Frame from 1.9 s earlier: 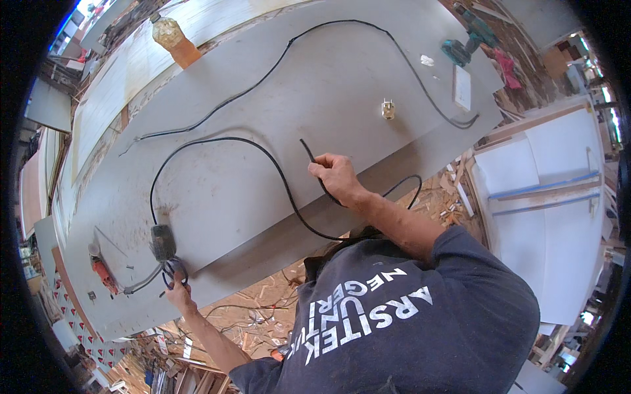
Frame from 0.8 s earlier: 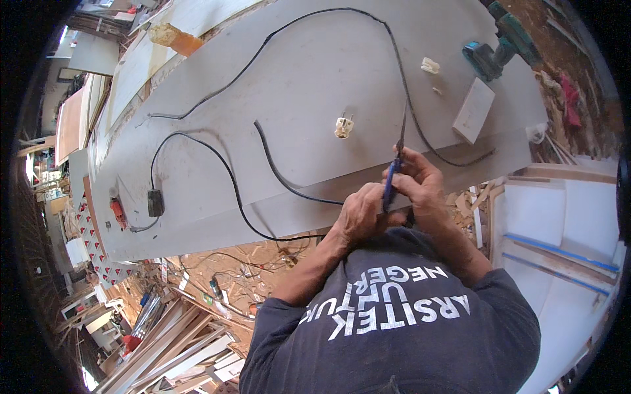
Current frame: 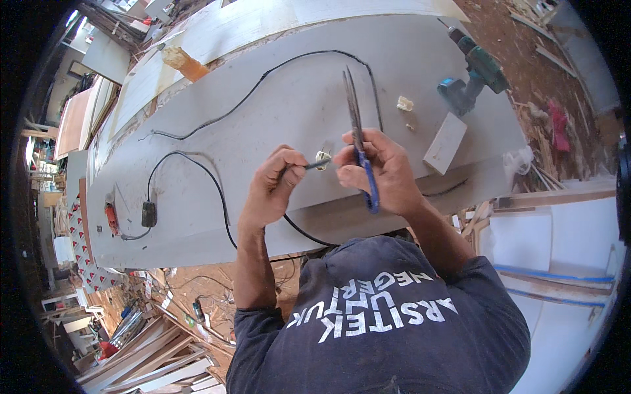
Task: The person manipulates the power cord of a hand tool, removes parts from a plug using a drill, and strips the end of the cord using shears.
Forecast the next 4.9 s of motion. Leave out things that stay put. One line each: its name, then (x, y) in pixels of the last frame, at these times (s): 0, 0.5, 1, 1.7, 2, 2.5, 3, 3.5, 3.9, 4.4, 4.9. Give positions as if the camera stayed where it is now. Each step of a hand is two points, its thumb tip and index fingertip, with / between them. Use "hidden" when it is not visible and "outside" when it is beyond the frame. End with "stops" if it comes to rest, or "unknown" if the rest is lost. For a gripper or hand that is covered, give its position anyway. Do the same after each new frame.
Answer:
blue-handled shears: (360, 153) (332, 164) (324, 215) stops
black power cord of the hand tool: (293, 225) (263, 188) (267, 181) (259, 184) (258, 185) (257, 187) (262, 187) (262, 189) stops
left hand: (300, 168)/(302, 167) (284, 180)/(298, 173) (273, 177)/(283, 174) (282, 181)/(291, 171) (286, 182)/(293, 170) (299, 189)/(284, 163) (302, 189)/(288, 162) (305, 193)/(291, 163) (306, 193)/(289, 162) (300, 191)/(291, 163) (296, 192)/(290, 162)
right hand: (343, 173)/(346, 141) (314, 180)/(320, 157) (320, 228)/(332, 227) (323, 218)/(335, 231) (324, 215)/(337, 232) (324, 212)/(335, 230) (327, 213)/(330, 226) (327, 212)/(329, 226) (325, 217)/(332, 229) (322, 222)/(328, 228) (321, 221)/(325, 228)

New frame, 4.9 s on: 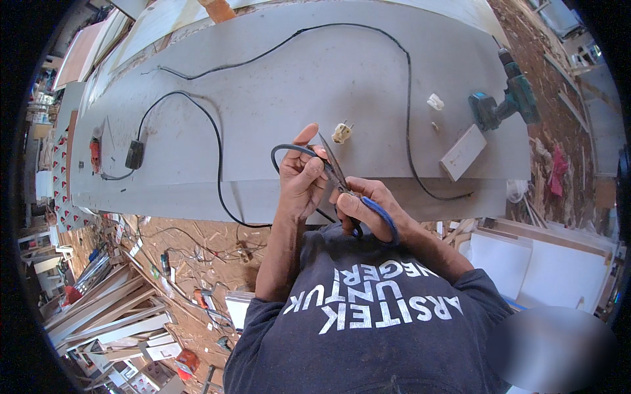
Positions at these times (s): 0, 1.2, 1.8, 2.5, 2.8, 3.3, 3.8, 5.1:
left hand: (315, 161)/(311, 127) (322, 158)/(301, 120) (322, 156)/(297, 119) (322, 158)/(297, 120) (323, 157)/(295, 118) (332, 168)/(320, 131) (326, 166)/(316, 131) (324, 170)/(318, 139)

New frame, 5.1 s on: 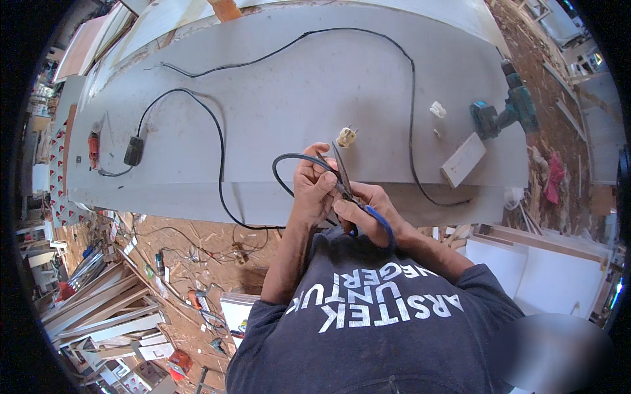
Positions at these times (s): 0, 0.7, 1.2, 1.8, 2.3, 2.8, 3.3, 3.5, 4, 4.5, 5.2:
blue-handled shears: (351, 197) (349, 191) (370, 197) (403, 129) stops
black power cord of the hand tool: (275, 163) (280, 153) (305, 139) (329, 141) (305, 164) (312, 220) (298, 188) (291, 199) (314, 247) (316, 178) (299, 222)
left hand: (331, 173)/(324, 142) (334, 175)/(326, 169) (301, 156)/(304, 156) (332, 180)/(331, 179) (331, 199)/(321, 201) (289, 202)/(304, 232) (300, 195)/(300, 213) (304, 219)/(304, 244) (292, 242)/(320, 282) (233, 152)/(297, 232) (292, 157)/(294, 197)
right hand: (337, 207)/(340, 213) (340, 199)/(345, 204) (358, 187)/(368, 180) (342, 182)/(353, 180) (336, 204)/(343, 209) (330, 214)/(343, 236) (312, 211)/(319, 221) (316, 222)/(328, 224) (328, 225)/(364, 256) (358, 119)/(374, 193) (313, 166)/(335, 186)

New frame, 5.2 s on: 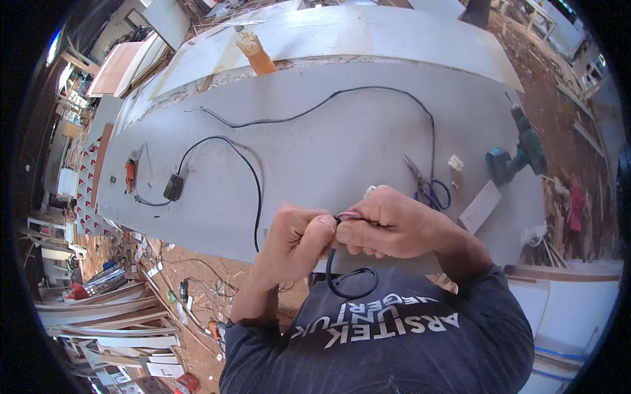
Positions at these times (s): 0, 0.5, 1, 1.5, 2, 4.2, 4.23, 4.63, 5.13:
black power cord of the hand tool: (329, 271) (340, 296) (294, 268) (328, 231) (348, 225) (364, 233) (361, 235) (394, 231) (341, 252)
left hand: (325, 221)/(326, 251) (332, 240)/(326, 266) (270, 269)/(298, 285) (272, 208)/(309, 272) (273, 179)/(283, 208) (331, 190)/(338, 198) (333, 186)/(340, 190) (367, 181)/(367, 174) (362, 195)/(368, 195)
right hand: (342, 229)/(359, 243) (332, 238)/(340, 259) (337, 270)/(329, 290) (390, 220)/(384, 267) (398, 199)/(377, 232) (359, 174)/(356, 177) (358, 174)/(355, 175) (382, 163)/(382, 163) (375, 182)/(370, 177)

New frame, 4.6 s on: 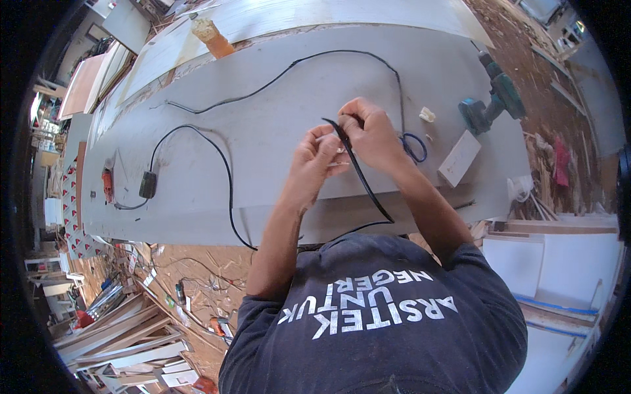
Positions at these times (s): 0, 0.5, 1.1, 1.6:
blue-handled shears: (410, 144) (410, 144) (395, 137) (377, 148)
black power cord of the hand tool: (367, 187) (317, 218) (316, 223) (311, 224)
left hand: (329, 138)/(330, 132) (329, 155)/(336, 156) (315, 150)/(324, 153) (312, 149)/(323, 154)
right hand: (344, 118)/(344, 118) (341, 140)/(336, 137) (401, 151)/(402, 137) (384, 164)/(379, 142)

